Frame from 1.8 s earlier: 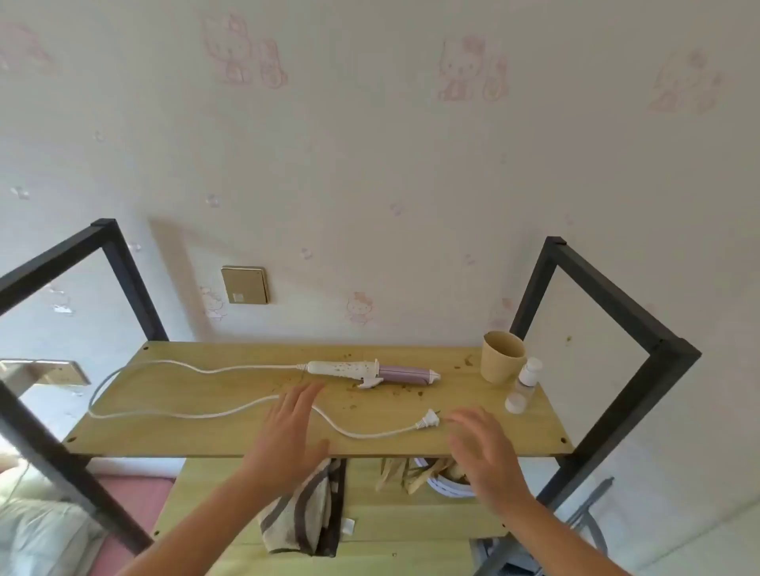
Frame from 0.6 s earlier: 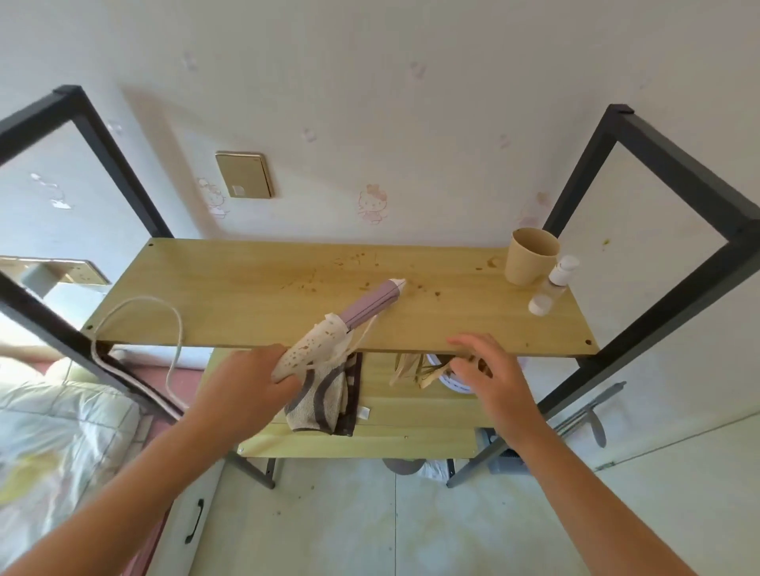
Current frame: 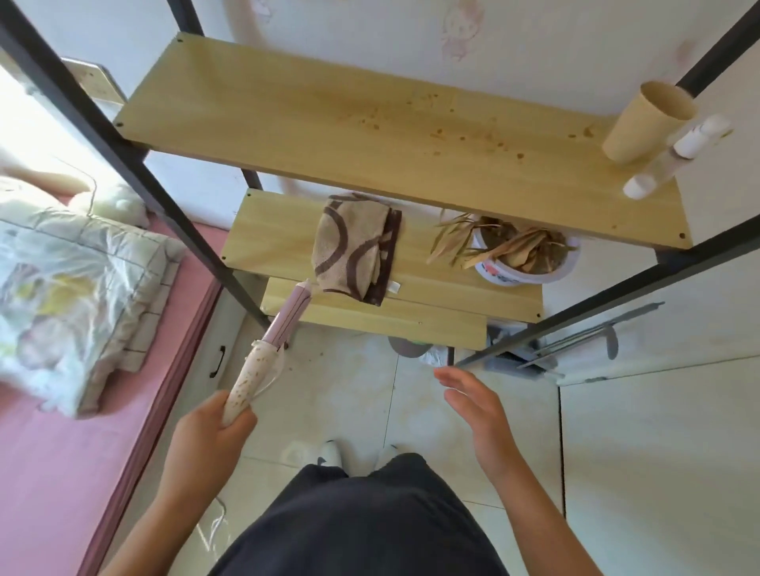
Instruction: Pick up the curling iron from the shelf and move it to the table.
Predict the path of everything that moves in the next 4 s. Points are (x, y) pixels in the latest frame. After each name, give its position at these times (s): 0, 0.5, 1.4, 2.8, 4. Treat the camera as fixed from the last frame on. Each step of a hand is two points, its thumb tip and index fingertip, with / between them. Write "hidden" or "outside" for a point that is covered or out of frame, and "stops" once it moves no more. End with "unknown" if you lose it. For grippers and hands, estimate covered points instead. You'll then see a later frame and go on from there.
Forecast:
white and purple curling iron: (261, 357) (203, 417) outside hidden hidden
left hand: (246, 413)/(238, 429) (213, 481)/(204, 507) outside unknown
right hand: (443, 392)/(430, 371) (390, 373)/(372, 359) outside unknown

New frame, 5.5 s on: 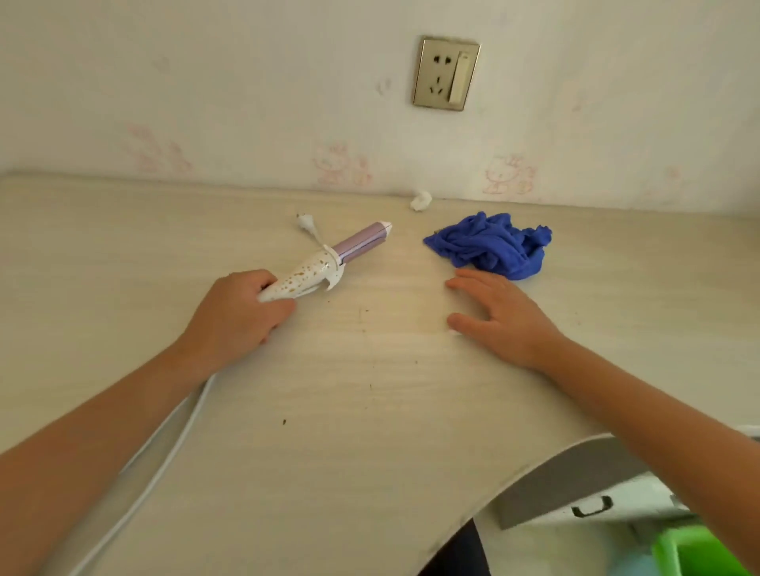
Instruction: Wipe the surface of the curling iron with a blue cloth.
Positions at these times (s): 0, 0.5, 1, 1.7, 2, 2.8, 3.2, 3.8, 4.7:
white and purple curling iron: (321, 266) (312, 248) (339, 213) (344, 197) (346, 196) (335, 182) (339, 198) (335, 206) (297, 199)
blue cloth: (490, 245) (490, 245) (484, 249) (431, 265) (408, 264) (391, 266) (386, 277) (376, 270) (341, 260)
left hand: (289, 302)/(283, 306) (288, 293)/(274, 294) (329, 261)/(313, 269) (339, 240)/(328, 251) (316, 254)/(329, 251) (319, 243)/(343, 230) (325, 269)/(348, 248) (320, 276)/(345, 244) (296, 265)/(316, 237)
right hand: (450, 316)/(447, 281) (466, 296)/(457, 271) (461, 248)/(460, 244) (439, 204)/(458, 227) (417, 204)/(423, 214) (331, 234)/(301, 212) (341, 230)/(315, 215) (367, 215)/(356, 184) (326, 196)/(311, 185)

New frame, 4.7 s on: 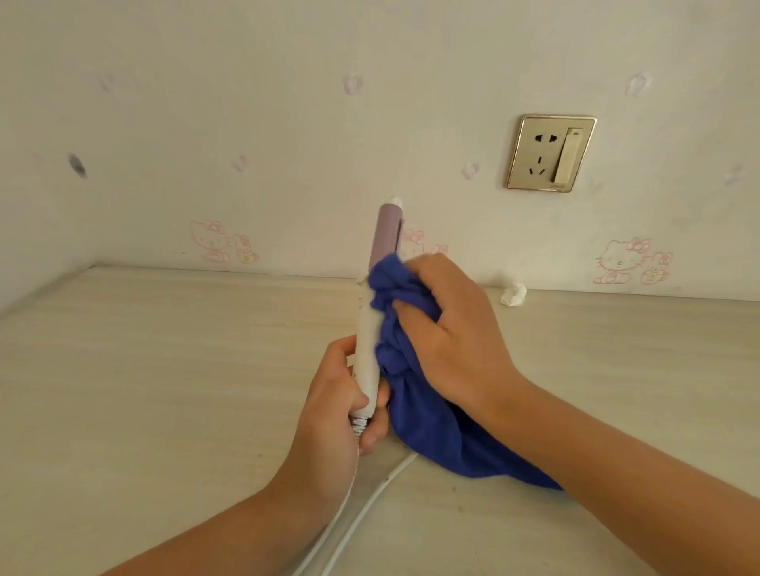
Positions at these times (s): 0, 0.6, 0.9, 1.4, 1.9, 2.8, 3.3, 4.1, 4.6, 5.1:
white and purple curling iron: (370, 311) (381, 311) (383, 307) (373, 308) (374, 306) (397, 300) (394, 303) (399, 310) (391, 310) (375, 311)
blue cloth: (427, 398) (408, 395) (392, 380) (380, 384) (383, 402) (434, 393) (440, 381) (453, 377) (447, 376) (384, 388)
left hand: (365, 405)/(392, 360) (367, 402)/(402, 359) (364, 406)/(385, 382) (356, 415)/(376, 386) (350, 351)/(389, 356) (389, 348)/(391, 378) (378, 351)/(388, 390) (375, 358)/(399, 392) (362, 354)/(394, 397) (344, 355)/(366, 406)
right hand: (408, 306)/(390, 294) (385, 357)/(382, 366) (378, 371)/(394, 379) (365, 393)/(388, 399) (366, 405)/(388, 408) (414, 315)/(395, 296) (418, 296)/(404, 282) (433, 281)/(419, 261) (431, 286)/(412, 263) (380, 375)/(341, 361)

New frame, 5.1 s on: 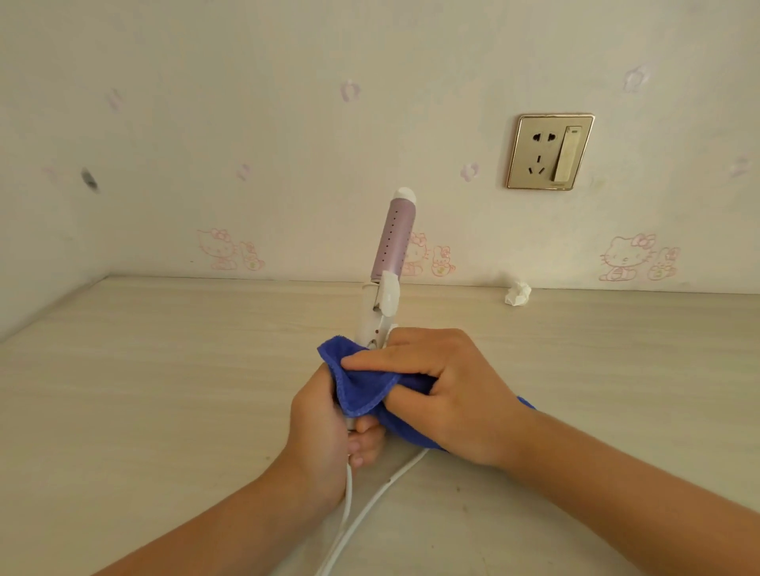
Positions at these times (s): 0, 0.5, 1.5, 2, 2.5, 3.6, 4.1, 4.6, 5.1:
white and purple curling iron: (376, 314) (378, 308) (371, 306) (386, 309) (351, 308) (359, 300) (365, 307) (357, 296) (360, 292)
blue cloth: (386, 390) (414, 397) (417, 396) (448, 381) (406, 387) (397, 365) (405, 362) (414, 374) (411, 371)
left hand: (347, 358)/(369, 407) (376, 350)/(376, 394) (358, 336)/(383, 374) (383, 346)/(387, 352) (341, 336)/(353, 377) (345, 330)/(377, 375) (341, 307)/(379, 381) (333, 312)/(377, 368) (336, 305)/(392, 346)
right hand: (382, 377)/(343, 364) (405, 349)/(375, 333) (409, 339)/(375, 319) (440, 289)/(418, 271) (385, 393)/(364, 336) (384, 330)/(376, 283) (390, 316)/(388, 275) (404, 314)/(395, 283) (406, 308)/(397, 276)

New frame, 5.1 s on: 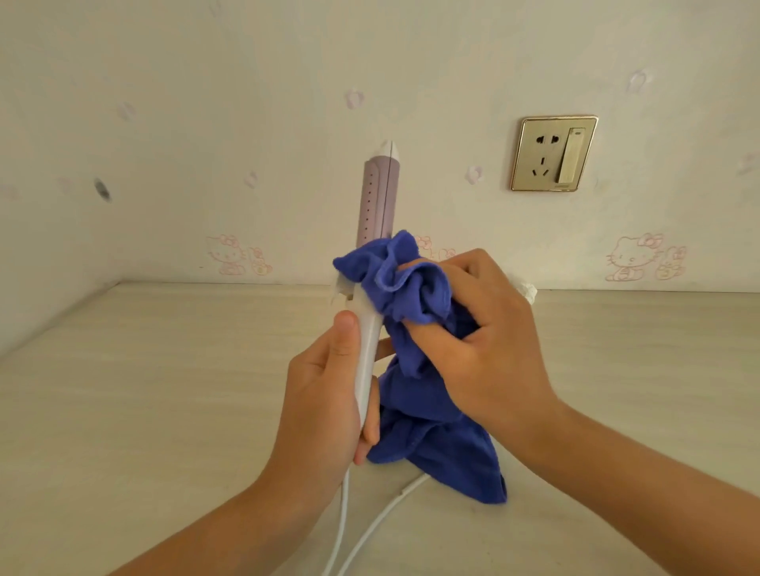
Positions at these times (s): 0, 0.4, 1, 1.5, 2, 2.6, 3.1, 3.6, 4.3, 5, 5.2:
white and purple curling iron: (367, 297) (363, 290) (361, 300) (359, 298) (355, 300) (370, 293) (361, 301) (354, 302) (356, 310) (344, 318) (341, 305)
blue cloth: (418, 374) (414, 375) (419, 376) (411, 380) (407, 392) (411, 380) (412, 382) (404, 397) (412, 383) (391, 392) (388, 393)
left hand: (343, 310)/(399, 349) (357, 311)/(376, 371) (350, 316)/(386, 340) (355, 310)/(391, 307) (340, 322)/(365, 315) (341, 308)/(371, 315) (368, 323)/(401, 327) (358, 322)/(384, 344) (366, 325)/(398, 314) (335, 332)/(373, 361) (329, 341)/(336, 343)
right hand: (411, 311)/(403, 280) (399, 325)/(387, 297) (404, 322)/(387, 282) (402, 327)/(382, 287) (398, 342)/(372, 307) (406, 326)/(385, 289) (404, 323)/(385, 287) (402, 352)/(373, 322) (404, 323)/(387, 300) (386, 371)/(356, 339) (383, 383)/(342, 357)

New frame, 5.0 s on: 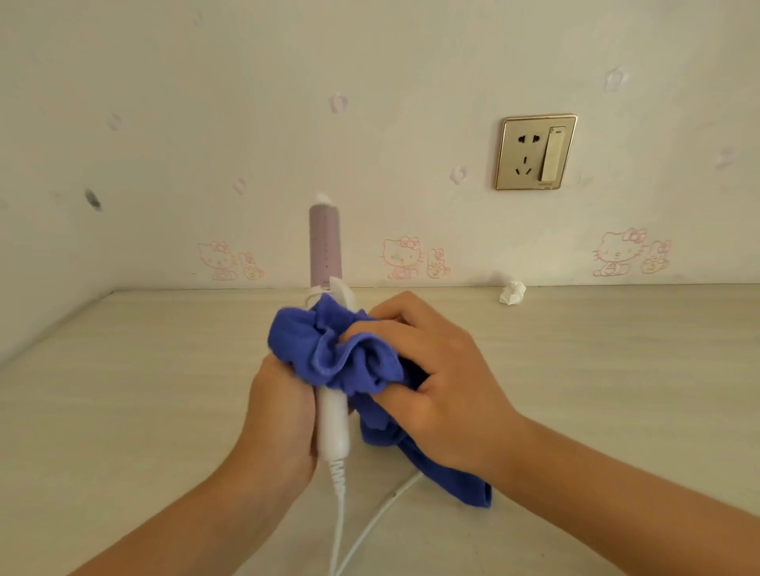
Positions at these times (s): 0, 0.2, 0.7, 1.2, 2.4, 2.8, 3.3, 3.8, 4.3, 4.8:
white and purple curling iron: (330, 321) (327, 308) (337, 311) (366, 346) (368, 362) (361, 368) (362, 341) (367, 339) (370, 335) (371, 333)
blue cloth: (375, 392) (372, 393) (387, 393) (425, 369) (422, 387) (423, 389) (431, 364) (441, 347) (444, 345) (431, 354)
left hand: (322, 335)/(359, 361) (318, 344)/(322, 345) (361, 338)/(342, 385) (355, 329)/(382, 386) (369, 361)/(386, 397) (392, 367)/(377, 400) (397, 362)/(365, 358) (397, 364)/(372, 348) (372, 345)/(382, 348) (337, 322)/(377, 353)
right hand: (371, 371)/(340, 340) (367, 383)/(326, 358) (383, 347)/(366, 339) (395, 298)/(395, 289) (390, 338)/(399, 341) (390, 344)/(402, 344) (404, 294)/(410, 296) (429, 260)/(430, 266) (433, 256)/(436, 261) (415, 292)/(420, 298)

